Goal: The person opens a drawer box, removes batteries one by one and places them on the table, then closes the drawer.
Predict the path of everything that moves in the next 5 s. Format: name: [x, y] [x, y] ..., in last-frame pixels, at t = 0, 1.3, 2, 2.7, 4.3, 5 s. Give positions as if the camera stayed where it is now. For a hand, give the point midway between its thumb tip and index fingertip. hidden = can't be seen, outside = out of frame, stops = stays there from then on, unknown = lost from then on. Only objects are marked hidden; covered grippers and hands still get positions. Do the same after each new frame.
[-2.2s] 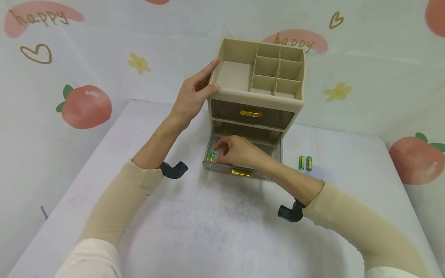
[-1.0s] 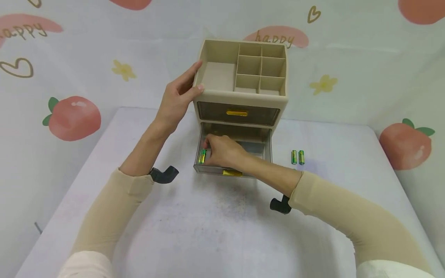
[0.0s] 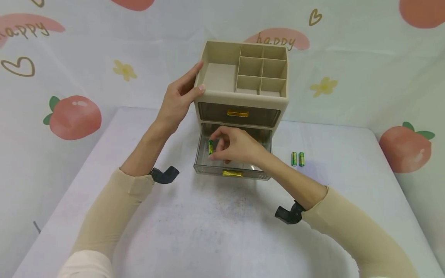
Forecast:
green and gold battery: [211, 147] [264, 147] [292, 157] [302, 169] [300, 177] [298, 177]
right hand: [208, 151] [264, 152] [293, 161] [304, 172] [303, 179] [306, 170]

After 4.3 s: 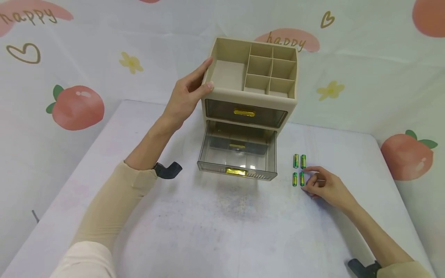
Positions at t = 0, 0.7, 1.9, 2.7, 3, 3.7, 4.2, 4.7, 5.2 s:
clear drawer with gold handle: [237, 161] [237, 161] [237, 161] [237, 161] [237, 161] [239, 154] [239, 148] [240, 141] [240, 135]
right hand: [304, 181] [308, 172] [268, 187] [232, 185] [228, 178] [230, 167] [230, 157] [231, 146] [232, 139]

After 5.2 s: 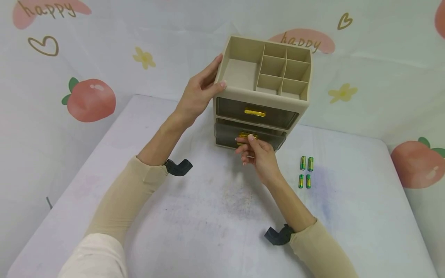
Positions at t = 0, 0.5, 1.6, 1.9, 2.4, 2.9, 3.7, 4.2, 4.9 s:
clear drawer with gold handle: [238, 144] [238, 144] [238, 144] [238, 144] [238, 144] [238, 144] [247, 139] stops
right hand: [241, 138] [242, 136] [241, 135] [241, 139] [238, 148] [238, 150] [240, 145] [240, 147] [240, 149]

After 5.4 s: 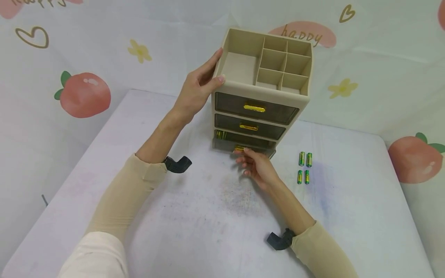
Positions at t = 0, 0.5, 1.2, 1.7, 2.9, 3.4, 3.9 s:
clear drawer with gold handle: [243, 144] [242, 147] [243, 153] [243, 156] [242, 161] stops
right hand: [237, 151] [236, 157] [237, 165] [237, 170] [234, 178] stops

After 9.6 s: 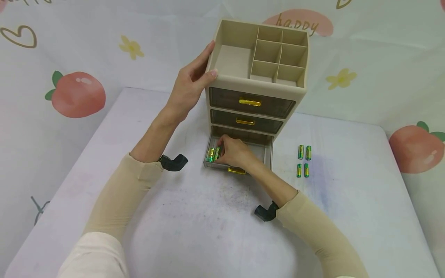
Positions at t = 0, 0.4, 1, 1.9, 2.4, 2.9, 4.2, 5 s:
green and gold battery: [217, 153] [217, 152] [216, 149] [223, 150] [237, 153] [249, 158] [283, 165] [297, 174]
right hand: [213, 155] [213, 155] [212, 151] [220, 152] [234, 155] [247, 159] [282, 167] [294, 177]

